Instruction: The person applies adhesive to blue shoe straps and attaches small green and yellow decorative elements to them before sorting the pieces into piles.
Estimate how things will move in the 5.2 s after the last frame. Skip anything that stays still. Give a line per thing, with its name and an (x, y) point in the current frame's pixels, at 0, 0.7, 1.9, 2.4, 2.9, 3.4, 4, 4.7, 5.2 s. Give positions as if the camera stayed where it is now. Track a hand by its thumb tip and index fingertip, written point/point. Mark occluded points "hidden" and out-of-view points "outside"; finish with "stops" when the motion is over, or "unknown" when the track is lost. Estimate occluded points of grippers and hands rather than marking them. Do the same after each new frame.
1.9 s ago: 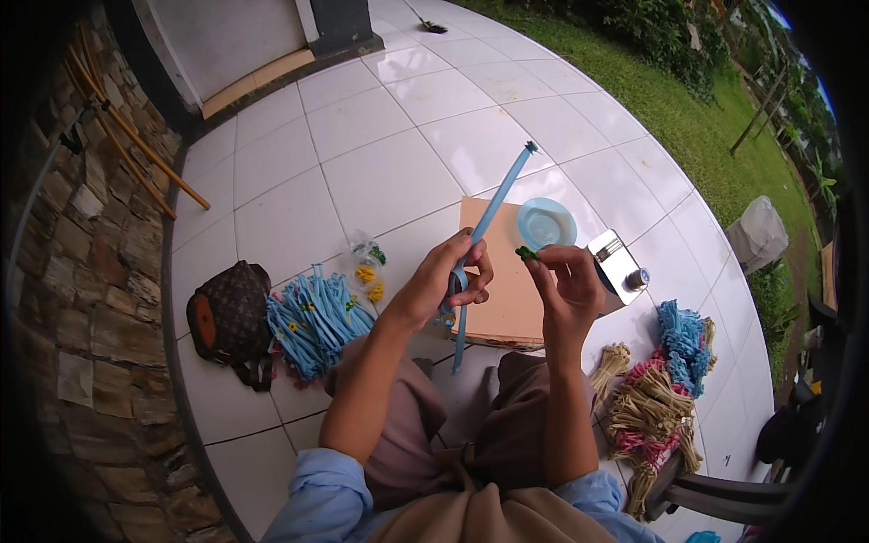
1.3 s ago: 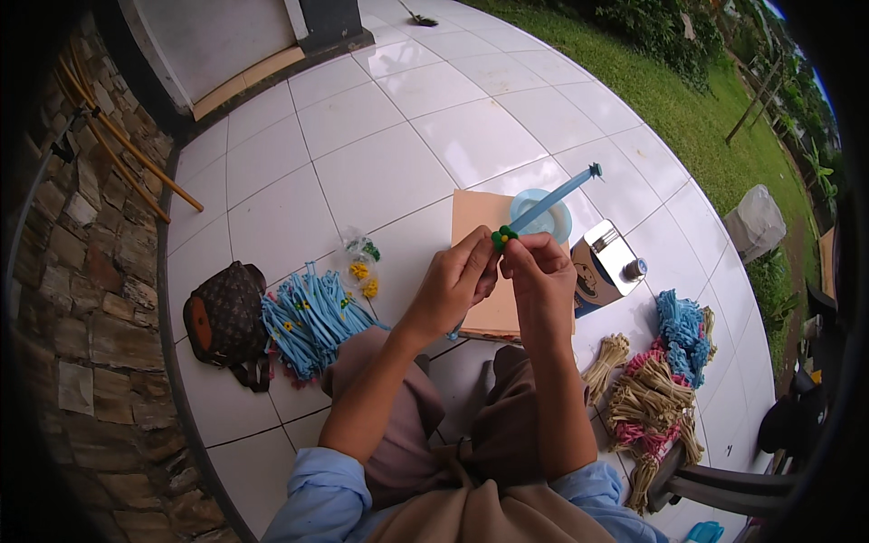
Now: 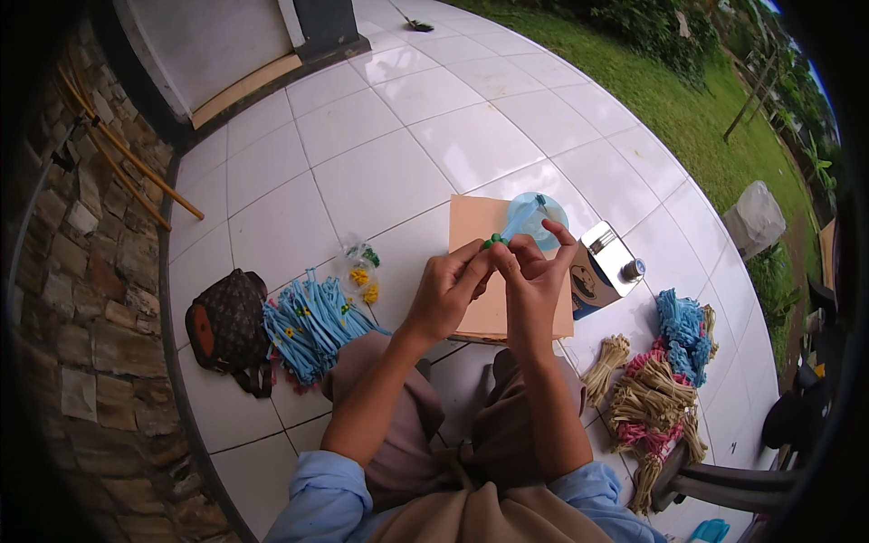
light blue sandal strap: (496, 244) (486, 248) (372, 268) hidden hidden hidden hidden hidden hidden
pile of blue straps with flower ornaments: (314, 326) (314, 326) (314, 326) (314, 326) (314, 326) (318, 330) (302, 286) (307, 272) (307, 272)
left hand: (485, 249)/(496, 266) (475, 251)/(471, 276) (388, 273)/(374, 244) (272, 278)/(256, 263) (294, 335)/(272, 349) (291, 348)/(277, 359) (292, 289)/(270, 297) (302, 243)/(296, 237) (505, 299)/(502, 279)
right hand: (505, 242)/(540, 225) (547, 235)/(540, 242) (406, 294)/(434, 219) (303, 316)/(314, 304) (340, 309)/(357, 284) (341, 325)/(368, 294) (314, 285)/(338, 258) (319, 285)/(317, 258) (500, 323)/(510, 305)

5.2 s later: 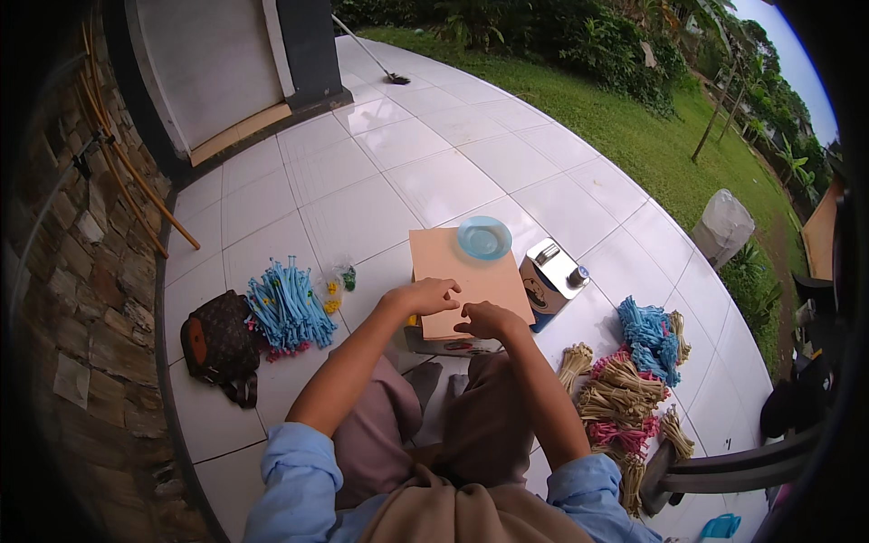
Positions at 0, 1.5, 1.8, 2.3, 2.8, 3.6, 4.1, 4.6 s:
slim tied bundle of blue straps: hidden hidden hidden (629, 325) (613, 319) (596, 333) (617, 329) (617, 329)
pink sandal strap: hidden (663, 334) (663, 334) (661, 345) (629, 322) (580, 302) stops
large bundle of tan straps: (621, 391) (621, 391) (621, 391) (621, 391) (621, 391) (621, 391) (609, 403) (632, 408)
left hand: (456, 302)/(455, 289) (636, 365)/(645, 353) (654, 354)/(673, 341) (628, 358)/(641, 343) (602, 348)/(609, 333) (577, 365)/(581, 341) (584, 412)/(581, 375) (610, 429)/(606, 388)
right hand: (454, 324)/(464, 311) (646, 375)/(662, 363) (650, 360)/(678, 345) (642, 369)/(650, 350) (622, 364)/(628, 349) (580, 396)/(589, 379) (573, 424)/(603, 421) (608, 436)/(637, 426)

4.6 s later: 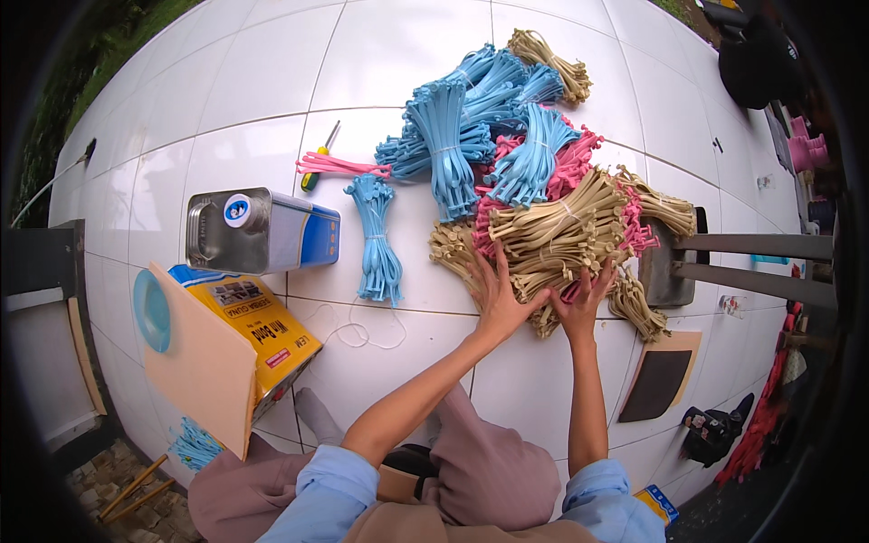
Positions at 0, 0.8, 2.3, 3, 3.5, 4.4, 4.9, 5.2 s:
bundle of blue straps: (535, 152) (529, 141) (374, 281) (175, 417) (209, 452) (228, 418) (201, 375) (217, 380)
large bundle of tan straps: (559, 233) (565, 253) stops
left hand: (546, 292)/(493, 240) (512, 158)/(518, 153) (371, 276)/(385, 254) (149, 384)/(201, 332) (169, 428)/(247, 412) (268, 468)/(237, 346) (196, 389)/(210, 315) (206, 402)/(215, 317)
right hand: (555, 289)/(586, 268) (519, 158)/(553, 130) (396, 282)/(396, 242) (163, 420)/(172, 411) (419, 376)/(435, 430) (255, 412)/(248, 387) (578, 172)/(572, 176) (401, 225)/(398, 213)

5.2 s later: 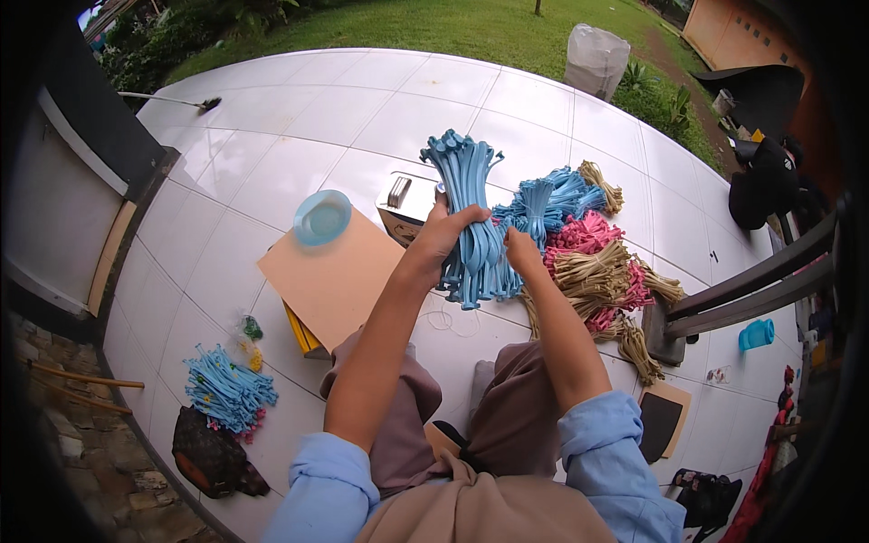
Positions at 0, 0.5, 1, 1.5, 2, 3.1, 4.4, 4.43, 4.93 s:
bundle of blue straps: (470, 217) (471, 205) (507, 258) (541, 218) (472, 290) (472, 271) stops
light blue sandal strap: hidden hidden hidden hidden hidden (497, 252) (477, 287) (474, 284) (485, 282)
left hand: (484, 209)/(474, 199) (487, 227)/(464, 190) (485, 226)/(512, 193) (518, 221)/(519, 212) (466, 296)/(462, 292) (478, 273)/(484, 242) (466, 308)/(445, 315) (463, 303)/(442, 312) (465, 293)/(450, 310)
right hand: (508, 244)/(507, 239) (521, 177)/(485, 191) (521, 229)/(481, 225) (521, 242)/(557, 187) (470, 293)/(492, 274) (515, 264)/(514, 269) (495, 264)/(493, 263) (492, 263)/(490, 260) (496, 250)/(498, 254)

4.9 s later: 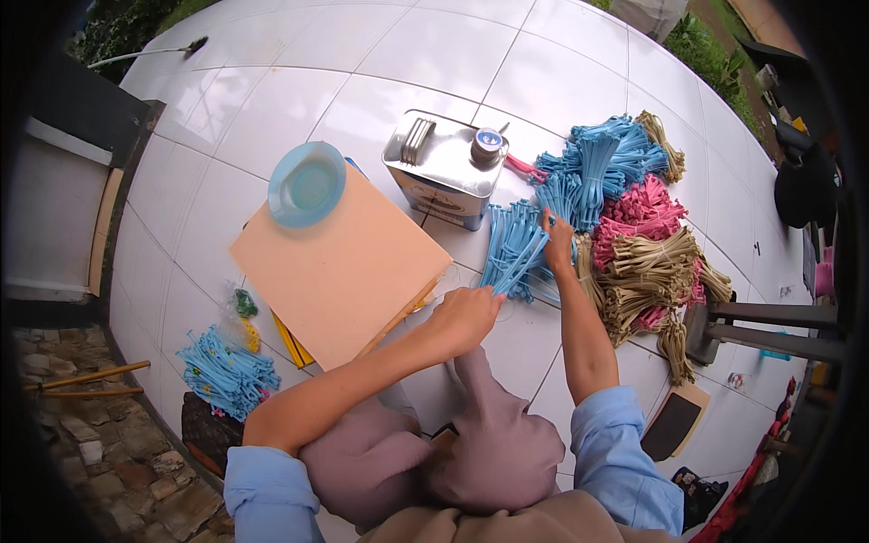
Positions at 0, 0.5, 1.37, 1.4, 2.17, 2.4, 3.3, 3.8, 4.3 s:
light blue sandal strap: (523, 261) (526, 209) (278, 426) (278, 416) (246, 491) (260, 482) (242, 424) (269, 448) (310, 416)
left hand: (503, 292)/(480, 307) (492, 285)/(485, 245) (288, 482)/(299, 376) (292, 469)/(298, 376) (166, 431)/(215, 439) (184, 419)/(212, 398) (244, 432)/(264, 415) (214, 402)/(259, 415) (253, 389)/(286, 398)
right hand: (535, 212)/(536, 215) (544, 228)/(572, 180) (300, 452)/(293, 367) (303, 448)/(302, 356) (258, 434)/(261, 427) (282, 391)/(268, 358) (269, 459)/(271, 417) (269, 436)/(280, 416) (305, 377)/(320, 351)

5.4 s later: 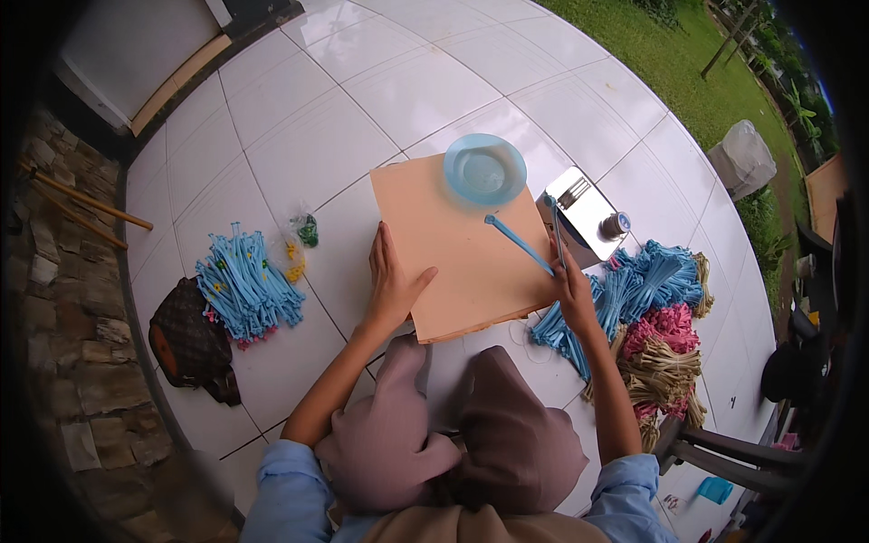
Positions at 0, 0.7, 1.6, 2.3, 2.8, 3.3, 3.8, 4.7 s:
light blue sandal strap: (550, 269) (550, 303) (549, 256) (529, 244) stops
translucent blue bowl: (485, 170) (488, 186) stops
left hand: (433, 270)/(384, 224) (424, 268)/(424, 228) (490, 264)/(497, 250) (463, 259)/(487, 245) (461, 261)/(485, 245) (467, 262)/(492, 243) (466, 262)/(490, 244) (474, 265)/(503, 245)
right hand: (557, 269)/(559, 237) (561, 299)/(557, 295) (544, 248)/(553, 241) (531, 244)/(546, 231) (535, 245)/(538, 228) (538, 246)/(541, 225) (538, 243)/(549, 217) (536, 247)/(543, 229)

